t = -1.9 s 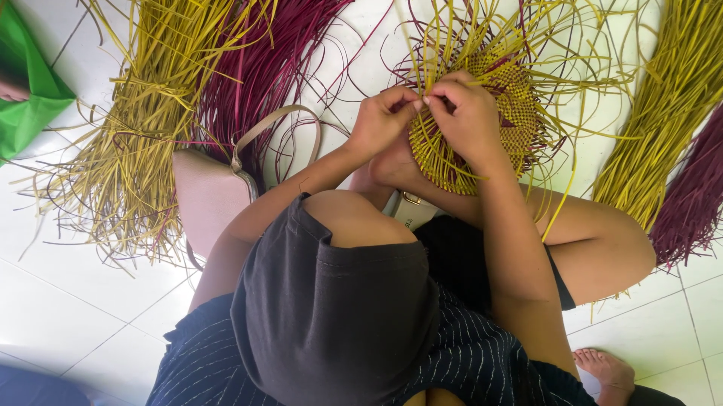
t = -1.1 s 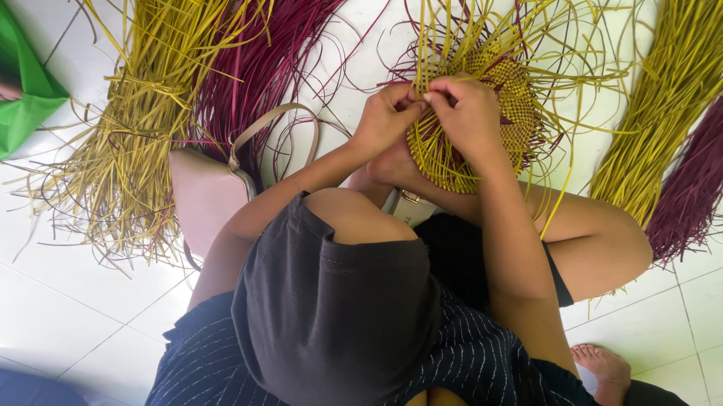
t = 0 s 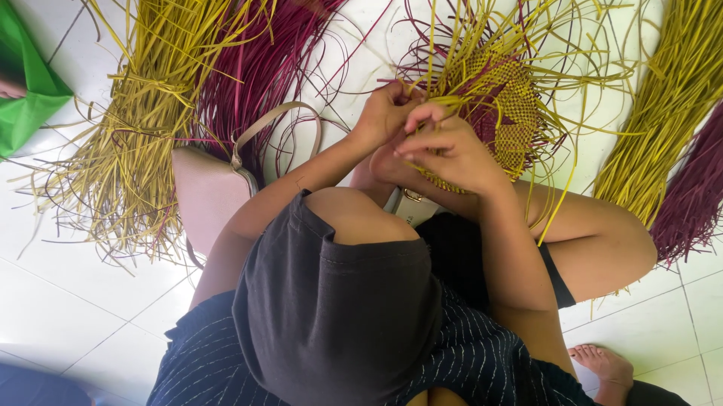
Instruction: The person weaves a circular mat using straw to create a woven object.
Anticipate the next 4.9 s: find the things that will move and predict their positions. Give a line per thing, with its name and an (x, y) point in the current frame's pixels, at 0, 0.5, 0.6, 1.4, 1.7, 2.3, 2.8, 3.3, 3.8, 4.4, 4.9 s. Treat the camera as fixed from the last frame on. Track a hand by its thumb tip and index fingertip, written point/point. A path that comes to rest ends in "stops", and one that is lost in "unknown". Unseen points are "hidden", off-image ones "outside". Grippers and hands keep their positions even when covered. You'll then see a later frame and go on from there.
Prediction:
left hand: (425, 102)/(420, 102) (416, 115)/(391, 126) (411, 116)/(402, 130) (392, 101)/(391, 93) (409, 95)/(407, 97) (409, 106)/(405, 108) (408, 104)/(402, 112) (407, 99)/(410, 105) (408, 99)/(408, 106) (415, 97)/(415, 106) (414, 104)/(416, 107)
right hand: (404, 154)/(397, 153) (449, 108)/(440, 94) (437, 118)/(418, 115) (427, 116)/(415, 94) (424, 118)/(416, 107) (413, 92)/(423, 97) (410, 125)/(398, 118) (425, 102)/(427, 90) (406, 119)/(416, 115) (430, 99)/(432, 100) (430, 102)/(425, 96)

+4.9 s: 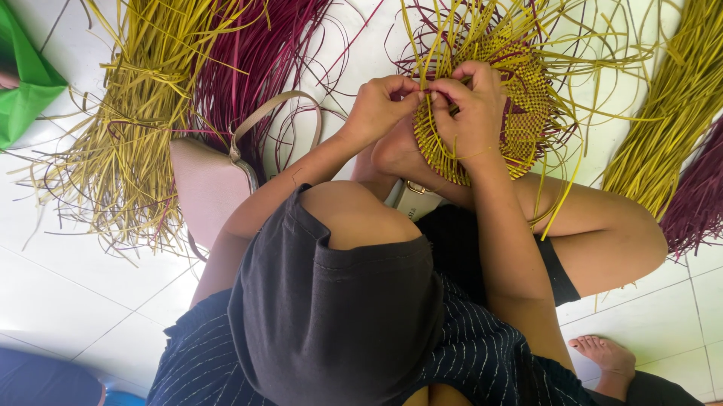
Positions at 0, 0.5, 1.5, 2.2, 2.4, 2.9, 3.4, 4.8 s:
right hand: (437, 93)/(432, 87) (459, 92)/(510, 69) (435, 79)/(432, 100) (438, 95)/(431, 90) (456, 80)/(454, 76) (434, 100)/(434, 83) (441, 105)/(427, 101) (441, 80)/(434, 79)

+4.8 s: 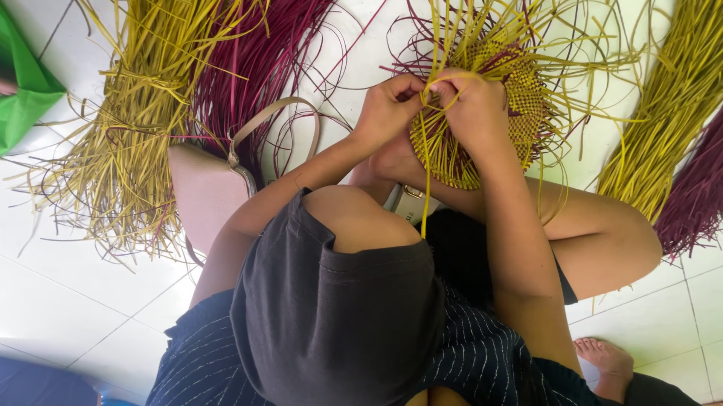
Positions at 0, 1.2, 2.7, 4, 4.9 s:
left hand: (424, 97)/(427, 98) (428, 105)/(423, 92) (410, 93)/(409, 90) (414, 92)/(404, 108) (416, 102)/(414, 104)
right hand: (438, 83)/(431, 82) (426, 108)/(425, 104) (419, 124)/(419, 123) (409, 111)/(415, 108) (429, 93)/(439, 97)

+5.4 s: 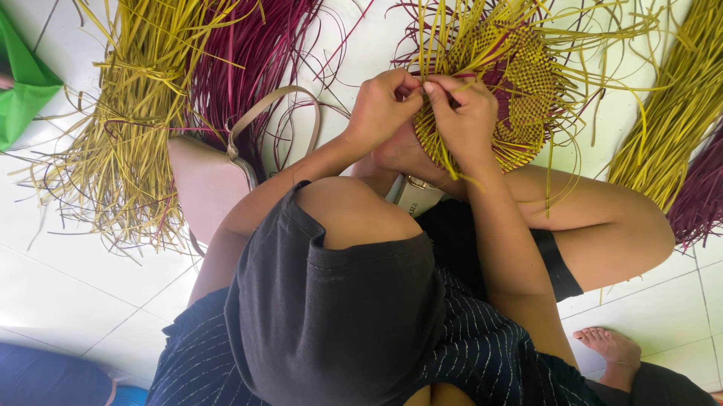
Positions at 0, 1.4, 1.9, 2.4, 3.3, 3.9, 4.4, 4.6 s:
left hand: (418, 93)/(415, 96) (423, 91)/(426, 85) (422, 91)/(422, 88) (424, 83)/(423, 88) (422, 76)/(418, 89) (426, 85)/(421, 92) (427, 77)/(415, 93) (429, 83)/(421, 80)
right hand: (429, 85)/(427, 80) (434, 76)/(436, 74) (432, 96)/(428, 89) (437, 99)/(428, 102) (440, 99)/(425, 96) (433, 83)/(433, 74) (439, 109)/(415, 116) (431, 90)/(429, 82)

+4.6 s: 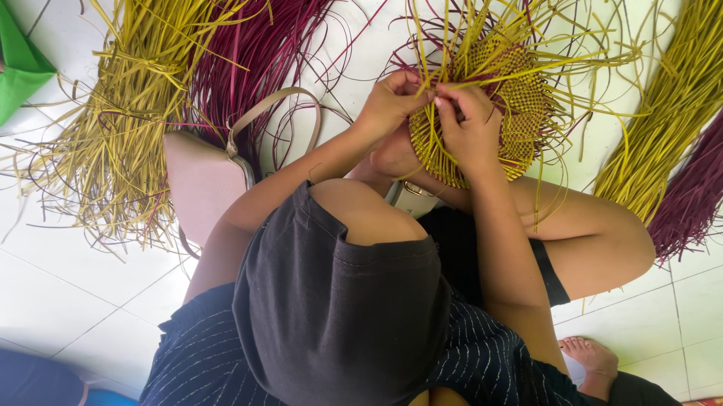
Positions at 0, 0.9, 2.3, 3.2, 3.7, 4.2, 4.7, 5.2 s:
yellow and maroon woven straw mat: (478, 113) (481, 116) (484, 114) (484, 113) (483, 113) (485, 113) (490, 113) (495, 118)
left hand: (435, 92)/(427, 89) (408, 51)/(404, 71) (423, 100)/(425, 101) (418, 92)/(409, 103) (417, 101)/(419, 105) (421, 97)/(421, 102) (423, 96)/(425, 92) (423, 108)/(419, 109)
right hand: (439, 99)/(437, 91) (424, 127)/(423, 126) (429, 99)/(427, 94) (428, 106)/(418, 103) (449, 98)/(450, 106) (440, 113)/(481, 77) (466, 107)/(498, 79) (425, 98)/(434, 97)

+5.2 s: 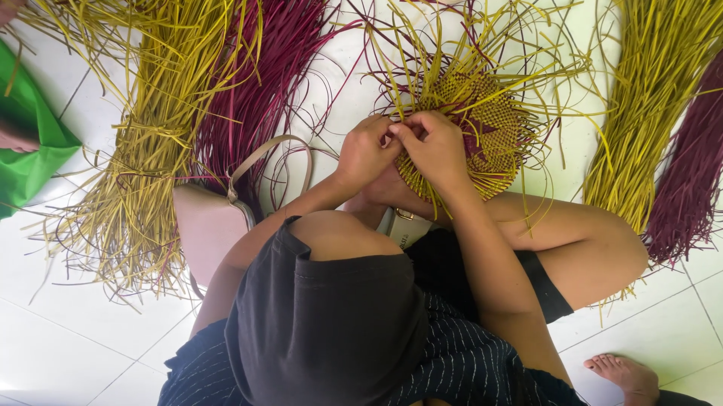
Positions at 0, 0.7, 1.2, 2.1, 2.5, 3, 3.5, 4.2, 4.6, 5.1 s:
left hand: (396, 135)/(393, 136) (398, 134)/(397, 130) (400, 126)/(401, 127) (400, 127)/(401, 125) (394, 131)/(399, 125) (403, 132)/(400, 125) (404, 121)/(402, 119) (401, 132)/(398, 127) (407, 126)/(405, 123) (405, 121)/(404, 128)
right hand: (395, 126)/(404, 124) (415, 128)/(412, 126) (437, 122)/(458, 115) (407, 135)/(405, 133) (409, 136)/(407, 135) (403, 109)/(406, 111) (409, 135)/(406, 132) (410, 117)/(406, 121) (411, 120)/(412, 115) (411, 148)/(400, 143)

